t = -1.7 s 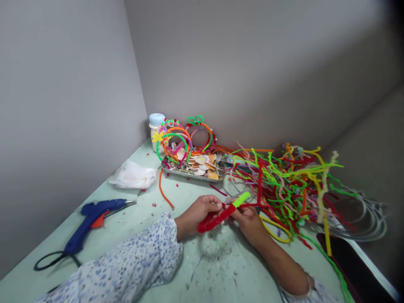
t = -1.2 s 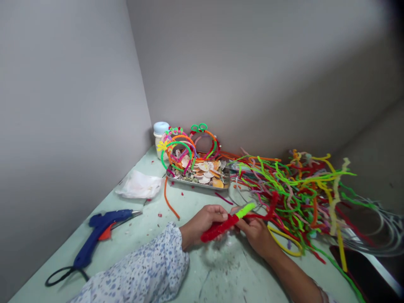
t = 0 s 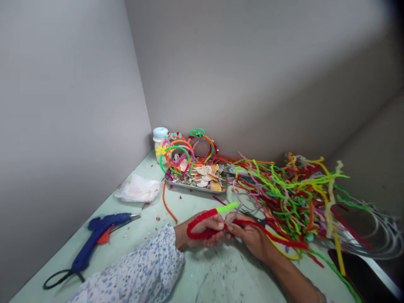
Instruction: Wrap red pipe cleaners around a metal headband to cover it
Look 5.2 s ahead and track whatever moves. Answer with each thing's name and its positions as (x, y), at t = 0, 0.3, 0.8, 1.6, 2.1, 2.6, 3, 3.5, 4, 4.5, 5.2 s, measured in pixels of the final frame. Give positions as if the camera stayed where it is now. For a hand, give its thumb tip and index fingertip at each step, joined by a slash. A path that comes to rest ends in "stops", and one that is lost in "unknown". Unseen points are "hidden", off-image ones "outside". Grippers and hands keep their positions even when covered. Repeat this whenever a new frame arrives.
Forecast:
headband wrapped in red and lime green: (191, 226) (187, 224) (196, 226) (239, 276) (231, 270) (227, 268) (233, 269) (233, 268) (236, 270) stops
red pipe cleaner: (268, 234) (272, 236) (235, 186) (238, 189) (240, 186) (241, 188) stops
left hand: (225, 227)/(224, 231) (226, 232)/(228, 236) (221, 210)/(220, 216) (226, 214)/(223, 217) (228, 216)/(224, 219) (228, 216)/(224, 219) (228, 217)/(224, 220) (229, 219)/(225, 220) (229, 217)/(225, 219) (230, 219)/(228, 223) (228, 219)/(228, 221)
right hand: (227, 223)/(227, 229) (229, 229)/(229, 233) (228, 214)/(227, 214) (227, 214)/(226, 216) (228, 216)/(226, 217) (228, 217)/(227, 217) (228, 215)/(227, 216) stops

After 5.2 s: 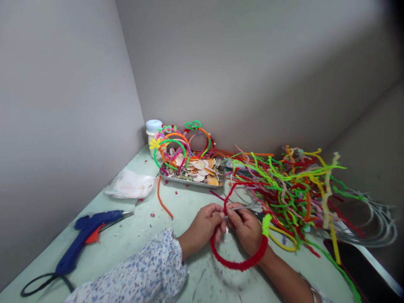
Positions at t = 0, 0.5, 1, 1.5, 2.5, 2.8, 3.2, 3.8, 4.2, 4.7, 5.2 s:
headband wrapped in red and lime green: (237, 266) (236, 265) (233, 258) (231, 257) (228, 254) (225, 249) (227, 250) (234, 254) (233, 259) (228, 252) (227, 248)
red pipe cleaner: (239, 184) (240, 184) (242, 187) (243, 187) (249, 193) (251, 196) (253, 199) (253, 198) (255, 202) (254, 197) (251, 199)

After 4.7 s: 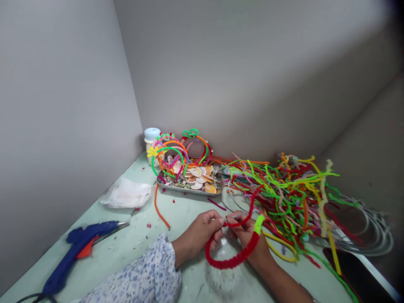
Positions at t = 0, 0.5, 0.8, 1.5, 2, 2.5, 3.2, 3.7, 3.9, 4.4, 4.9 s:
headband wrapped in red and lime green: (227, 264) (226, 259) (226, 261) (234, 274) (228, 268) (227, 272) (239, 274) (241, 268) (242, 273) (233, 270) (216, 256)
red pipe cleaner: (252, 205) (248, 207) (246, 205) (258, 230) (258, 207) (259, 209) (261, 227) (262, 203) stops
left hand: (226, 219)/(222, 226) (228, 220)/(224, 227) (227, 222)/(225, 231) (227, 221)/(224, 230) (228, 225)/(225, 231) (228, 226)/(225, 233) (226, 224)/(224, 228) (223, 220)/(222, 224) (224, 221)/(223, 225) (225, 223)/(224, 226) (227, 226)/(226, 228)

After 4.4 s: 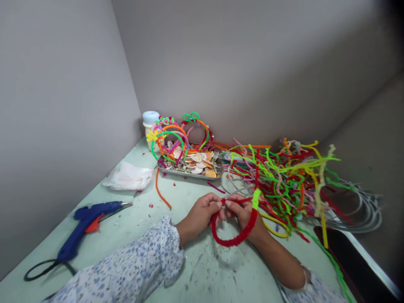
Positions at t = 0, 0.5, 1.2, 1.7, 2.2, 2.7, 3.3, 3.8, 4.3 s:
headband wrapped in red and lime green: (230, 243) (214, 232) (190, 206) (183, 199) (182, 204) (193, 213) (235, 258) (233, 258) (232, 256)
red pipe cleaner: (256, 183) (258, 186) (257, 184) (253, 183) (256, 189) (219, 174) (228, 170) (236, 172) (234, 172)
left hand: (224, 203)/(222, 207) (225, 206)/(225, 208) (225, 209)/(222, 213) (224, 216)/(225, 219) (225, 227)/(226, 233) (221, 198)/(219, 203) (224, 203)/(223, 208) (223, 205)/(224, 211) (223, 205)/(223, 211)
right hand: (226, 201)/(226, 204) (228, 203)/(225, 205) (228, 207)/(227, 208) (228, 211)/(226, 212) (230, 223)/(227, 225) (227, 201)/(228, 203) (225, 201)/(226, 203) stops

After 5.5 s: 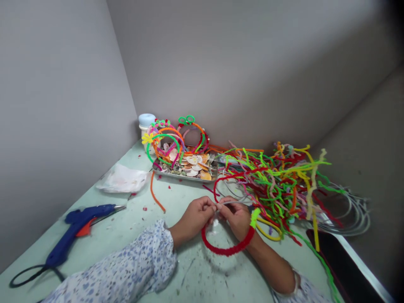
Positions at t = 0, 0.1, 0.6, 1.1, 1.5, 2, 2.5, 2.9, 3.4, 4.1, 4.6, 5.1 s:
headband wrapped in red and lime green: (225, 252) (226, 252) (223, 249) (223, 250) (226, 257) (225, 251) (222, 246) (219, 239) (216, 228) (230, 256) (231, 250) (235, 259)
red pipe cleaner: (232, 176) (232, 173) (229, 175) (233, 179) (235, 180) (235, 181) (238, 193) (240, 197) (239, 192) (251, 218) (251, 217) (251, 208)
left hand: (217, 209)/(215, 212) (217, 208)/(214, 212) (215, 209)/(213, 211) (216, 211)/(213, 213) (214, 210)/(213, 211) (215, 209)/(214, 211) (215, 208)/(214, 211) (216, 209)/(214, 211) (216, 209)/(213, 211) (216, 207)/(214, 210) (213, 204)/(215, 202) (217, 209)/(218, 204)

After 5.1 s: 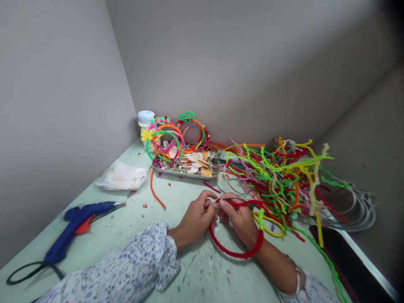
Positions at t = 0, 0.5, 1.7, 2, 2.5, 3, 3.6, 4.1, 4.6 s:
headband wrapped in red and lime green: (237, 255) (238, 259) (236, 261) (235, 260) (231, 258) (224, 252) (210, 239) (201, 221) (190, 216)
red pipe cleaner: (252, 203) (253, 208) (257, 203) (257, 199) (257, 197) stops
left hand: (218, 204)/(219, 200) (218, 206)/(219, 205) (217, 204)/(218, 206) (217, 203)/(218, 206) (218, 204)/(217, 206) (219, 203)/(218, 207) (220, 203)/(219, 207) (220, 204)/(220, 211) (219, 206)/(218, 212)

